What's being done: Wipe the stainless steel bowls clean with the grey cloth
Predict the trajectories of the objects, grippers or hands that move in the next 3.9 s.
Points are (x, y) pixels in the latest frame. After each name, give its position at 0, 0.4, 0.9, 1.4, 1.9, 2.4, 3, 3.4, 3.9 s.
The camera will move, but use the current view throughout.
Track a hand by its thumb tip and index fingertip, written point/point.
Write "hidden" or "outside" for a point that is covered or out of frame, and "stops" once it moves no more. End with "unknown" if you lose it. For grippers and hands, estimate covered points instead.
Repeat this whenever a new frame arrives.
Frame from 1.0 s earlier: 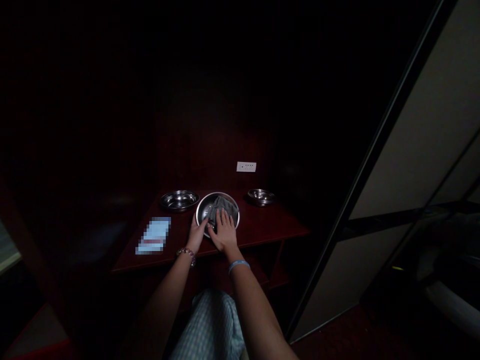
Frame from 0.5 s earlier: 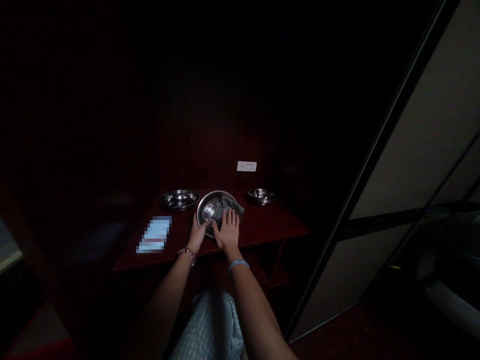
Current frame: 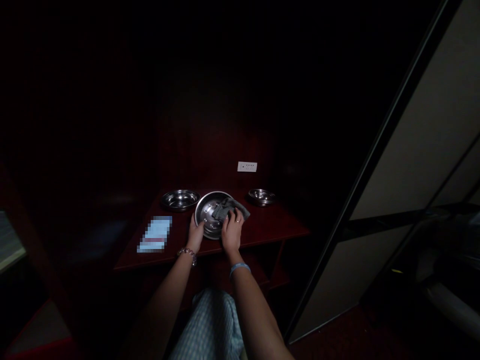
right hand: (228, 217)/(229, 209) (230, 214)/(242, 208) (230, 219)/(236, 215) (231, 215)/(240, 211) (235, 216)/(244, 206) (233, 213)/(239, 202) (231, 217)/(238, 203) (233, 215)/(239, 210) (235, 218)/(238, 215)

